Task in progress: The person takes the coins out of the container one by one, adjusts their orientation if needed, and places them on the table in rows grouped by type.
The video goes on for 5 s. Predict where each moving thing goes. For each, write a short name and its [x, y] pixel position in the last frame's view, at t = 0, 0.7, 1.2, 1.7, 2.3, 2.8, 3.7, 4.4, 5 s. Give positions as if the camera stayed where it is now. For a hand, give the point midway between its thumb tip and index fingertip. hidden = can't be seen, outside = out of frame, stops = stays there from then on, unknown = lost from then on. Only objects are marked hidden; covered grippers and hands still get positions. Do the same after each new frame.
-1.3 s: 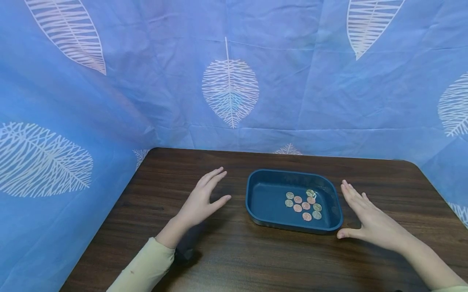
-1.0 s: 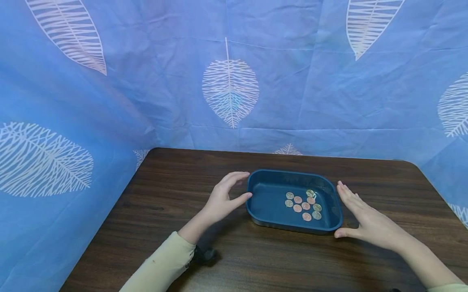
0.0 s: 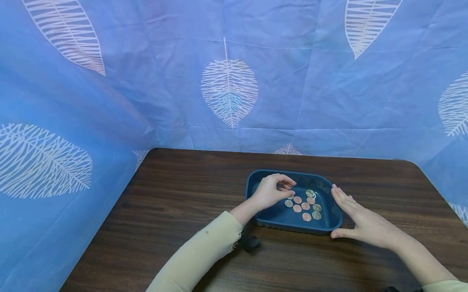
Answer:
gold coin: [289, 204] [289, 204] [291, 204] [289, 205] [295, 199] [285, 187] [214, 177] [199, 187] [199, 188]
left hand: [300, 189] [299, 196] [297, 203] [297, 206] [300, 199] [290, 186] [220, 175] [204, 184] [203, 186]

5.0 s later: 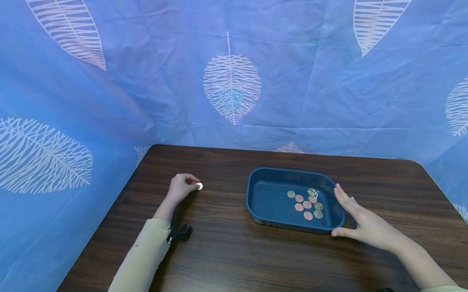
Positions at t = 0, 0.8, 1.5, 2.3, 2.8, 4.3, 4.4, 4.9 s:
left hand: [204, 184] [205, 183] [244, 175] [302, 185] [311, 198] [307, 207] stops

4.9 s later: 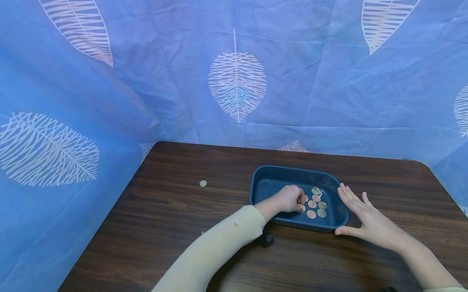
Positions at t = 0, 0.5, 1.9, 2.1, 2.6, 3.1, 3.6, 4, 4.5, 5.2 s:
copper coin: [302, 208] [301, 207] [254, 180] [233, 179] [204, 186] [201, 191] stops
left hand: [309, 209] [309, 208] [262, 177] [240, 176] [209, 183] [208, 188] [209, 190] stops

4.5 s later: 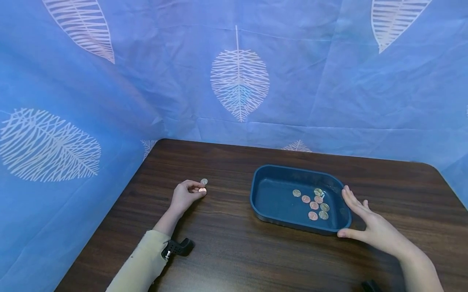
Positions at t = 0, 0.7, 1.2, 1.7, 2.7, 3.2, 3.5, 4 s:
left hand: [210, 190] [211, 190] [213, 184] [258, 170] [309, 183] [305, 190] [304, 194] [303, 200]

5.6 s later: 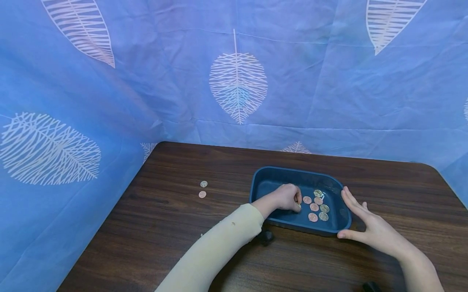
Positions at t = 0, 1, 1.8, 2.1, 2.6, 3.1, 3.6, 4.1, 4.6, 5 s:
gold coin: [298, 206] [297, 205] [282, 184] [250, 176] [220, 183] [214, 185] stops
left hand: [306, 207] [305, 206] [290, 181] [258, 173] [226, 179] [220, 182] [220, 182] [223, 174] [265, 174] [305, 188]

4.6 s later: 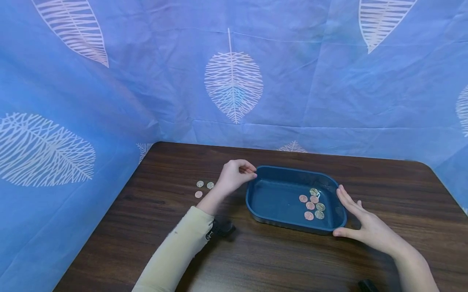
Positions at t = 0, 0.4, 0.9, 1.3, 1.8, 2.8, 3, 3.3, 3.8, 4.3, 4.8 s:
copper coin: [309, 216] [309, 216] [309, 216] [309, 216] [310, 217] [313, 210] [316, 205] [303, 192] [251, 181] [216, 187] [208, 196]
left hand: [261, 173] [301, 187] [321, 202] [318, 212] [316, 217] [317, 210] [320, 204] [306, 192] [256, 179] [222, 185] [215, 193]

